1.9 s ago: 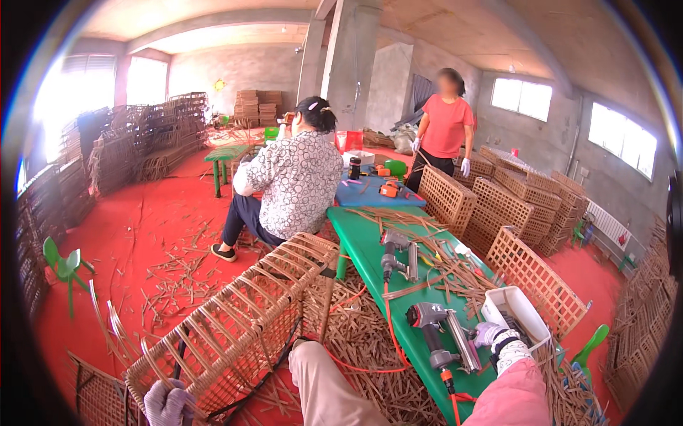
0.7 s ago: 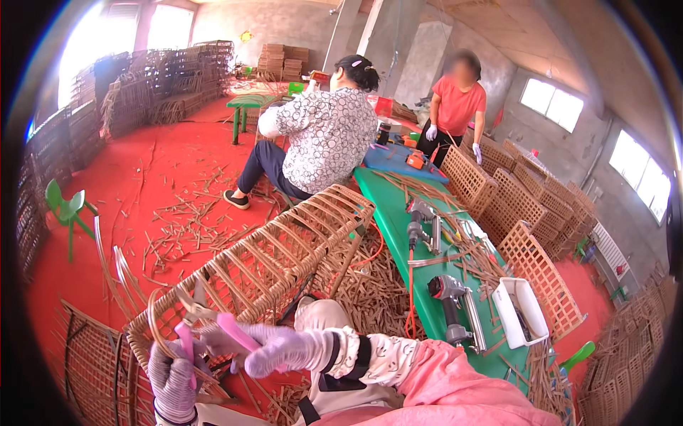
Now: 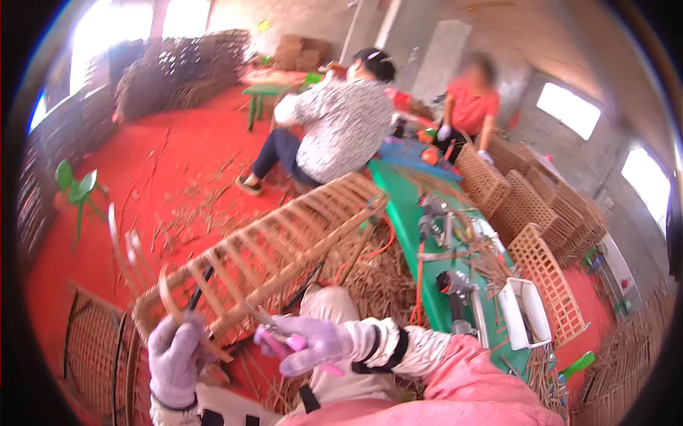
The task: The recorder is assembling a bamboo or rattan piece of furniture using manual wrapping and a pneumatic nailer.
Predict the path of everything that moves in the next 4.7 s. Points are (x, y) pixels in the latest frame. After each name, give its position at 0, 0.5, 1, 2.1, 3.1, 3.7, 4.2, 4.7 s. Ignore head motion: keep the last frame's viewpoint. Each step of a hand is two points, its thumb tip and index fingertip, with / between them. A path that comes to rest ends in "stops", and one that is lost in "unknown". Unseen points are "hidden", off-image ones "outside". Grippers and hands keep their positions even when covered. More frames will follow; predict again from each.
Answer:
woven rattan furniture frame: (261, 261) (229, 286) (232, 288) (273, 267) (224, 292) (211, 299) (219, 296) (232, 291)
pink-handled snips: (275, 332) (302, 343) (306, 342) (507, 379) (512, 374) stops
metal hand tool with red ribbon: hidden hidden hidden (484, 411) hidden (232, 321) (240, 323) (239, 321)
rattan strip: (169, 298) (201, 281) (211, 280) (136, 254) (161, 280) (179, 289) (193, 278) (202, 277)
left hand: (187, 322)/(196, 323) (222, 301)/(226, 294) (232, 304)/(235, 293) (150, 290)/(149, 277) (186, 304)/(183, 291) (199, 312)/(192, 294) (211, 314)/(205, 296) (217, 312)/(210, 296)
right hand: (283, 372)/(266, 348) (305, 384)/(279, 351) (307, 382)/(294, 357) (511, 358)/(519, 366) (474, 303)/(457, 290) (267, 315)/(235, 310) (279, 313)/(245, 312) (276, 315)/(244, 311)

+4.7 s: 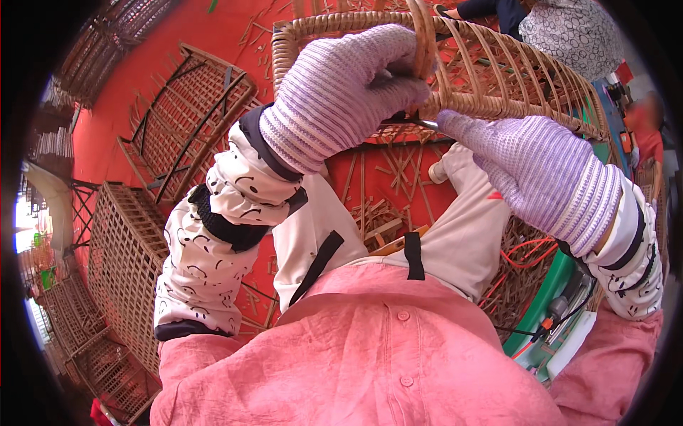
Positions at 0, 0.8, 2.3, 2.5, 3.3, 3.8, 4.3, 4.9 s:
woven rattan furniture frame: (459, 80) (473, 87) (469, 64) stops
gray pneumatic nailer with red cap: (563, 300) (563, 300) (509, 210) (507, 208) (505, 208) (501, 213) (498, 215) (610, 248)
metal hand tool with red ribbon: (432, 125) (548, 360) hidden hidden hidden hidden hidden hidden
rattan strip: (423, 37) (353, 8) (437, 4) (440, 6) (440, 5) (442, 10) (447, 17) (437, 8)
left hand: (412, 93)/(416, 68) (343, 59)/(355, 44) (427, 75)/(429, 62) (429, 77)/(432, 63) (433, 80)/(431, 64) (435, 81)/(434, 69) (431, 88)/(430, 76) (419, 108)/(397, 75)
right hand: (493, 151)/(449, 117) (540, 364)/(541, 366) (470, 237)/(472, 235) (468, 239)/(463, 241) (457, 236)/(460, 228) (465, 238)/(469, 226) (447, 248)/(459, 215) (589, 266)/(596, 258)

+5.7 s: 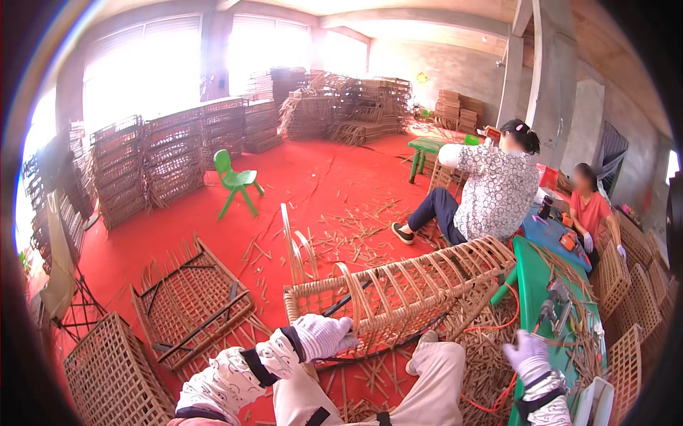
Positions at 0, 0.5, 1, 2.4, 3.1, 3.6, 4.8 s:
woven rattan furniture frame: (400, 298) (386, 304) (370, 313) (384, 308) (388, 307) (381, 309) (384, 302)
rattan strip: hidden hidden hidden (347, 353) (340, 336) (340, 320) (335, 310)
left hand: (356, 341)/(339, 331) (323, 346)/(319, 326) (318, 350)/(310, 328) (333, 320)/(338, 313) (328, 306)/(331, 293) (315, 301)/(321, 287) (332, 322)/(333, 314)
right hand: (507, 348)/(522, 337) (418, 335)/(421, 306) (454, 337)/(451, 309) (360, 335)/(347, 365) (342, 356)/(335, 353) (353, 348)/(349, 348) (370, 326)/(371, 314)

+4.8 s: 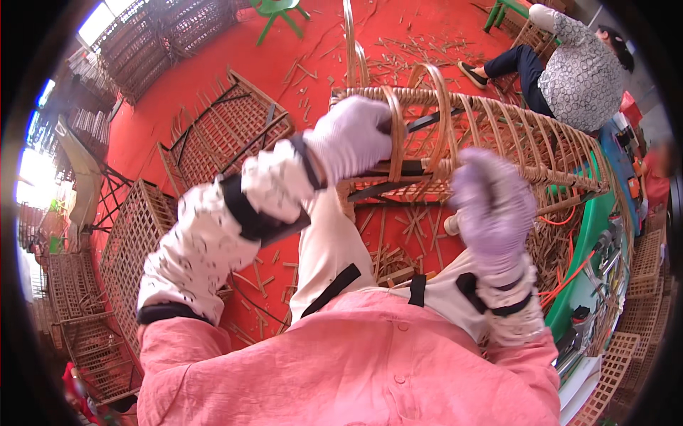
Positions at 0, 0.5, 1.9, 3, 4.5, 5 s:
woven rattan furniture frame: (470, 138) (457, 144) (486, 153) (469, 154) (479, 154) (481, 156)
rattan strip: (397, 133) (400, 149) (380, 111) (394, 193) (395, 178) (388, 188)
left hand: (390, 150)/(393, 138) (390, 149)/(387, 140) (354, 41)/(357, 41) (396, 252)/(398, 244) (373, 171)/(382, 158) (392, 224)/(372, 224)
right hand: (455, 167)/(459, 150) (383, 99)/(401, 121) (390, 149)/(397, 151) (396, 203)/(396, 153) (388, 199)/(402, 161) (403, 192)/(401, 155)

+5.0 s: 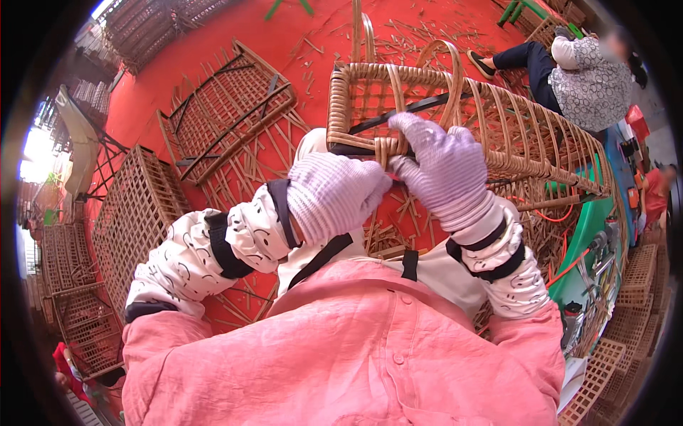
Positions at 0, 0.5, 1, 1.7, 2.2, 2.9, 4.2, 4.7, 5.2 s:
woven rattan furniture frame: (480, 128) (467, 128) (464, 123) (479, 128) (471, 127) (476, 129) (444, 111) (441, 111) (435, 106)
gray pneumatic nailer with red cap: (572, 323) (572, 323) (572, 323) (572, 323) (572, 323) (572, 323) (584, 206) (568, 194) (559, 179)
rattan strip: (383, 152) (367, 167) (363, 178) (377, 146) (378, 152) (385, 142) (424, 141) (417, 141) (414, 141)
left hand: (385, 189)/(365, 187) (365, 202)/(352, 204) (351, 196)/(342, 194) (365, 136)/(372, 128) (357, 157)/(363, 147) (360, 156)/(363, 140) (404, 171)/(419, 165) (406, 177)/(423, 169) (396, 184)/(407, 171)
right hand: (399, 158)/(399, 120) (393, 161)/(390, 113) (379, 156)/(391, 138) (373, 160)/(388, 139) (367, 169)/(384, 131) (451, 183)/(466, 167) (583, 285)/(589, 250) (584, 234)/(573, 222) (566, 245)/(554, 222)

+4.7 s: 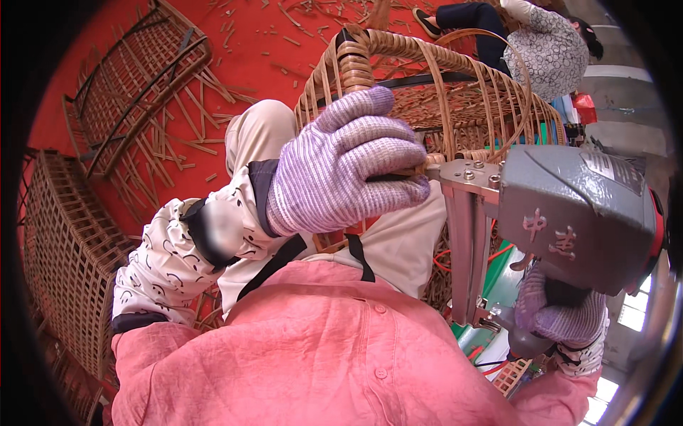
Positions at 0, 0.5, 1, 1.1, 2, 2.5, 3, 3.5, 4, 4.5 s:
woven rattan furniture frame: (438, 106) (427, 99) (442, 121) (463, 127) (528, 153) (478, 138) (484, 139) (567, 133) (603, 114) (603, 114)
pink-handled snips: hidden hidden hidden hidden hidden (450, 369) (461, 361) (455, 354) (536, 327) (478, 186)
gray pneumatic nailer with red cap: (555, 229) (557, 223) (552, 237) (553, 259) (518, 283) stops
left hand: (386, 192)/(417, 194) (373, 202)/(395, 193) (378, 193)/(396, 187) (388, 191)/(406, 168) (380, 121)/(362, 123) (338, 94)/(331, 83) (356, 94)/(351, 81) (394, 165)/(380, 152) (441, 220)/(450, 157) (430, 272)/(430, 259)
right hand: (559, 262)/(548, 246) (547, 280)/(539, 256) (530, 315)/(531, 289) (538, 308)/(539, 283) (491, 340)/(486, 344) (455, 368)/(455, 376) (461, 366)/(457, 370) (469, 331)/(465, 330) (541, 336)/(547, 334) (529, 313)/(488, 197)

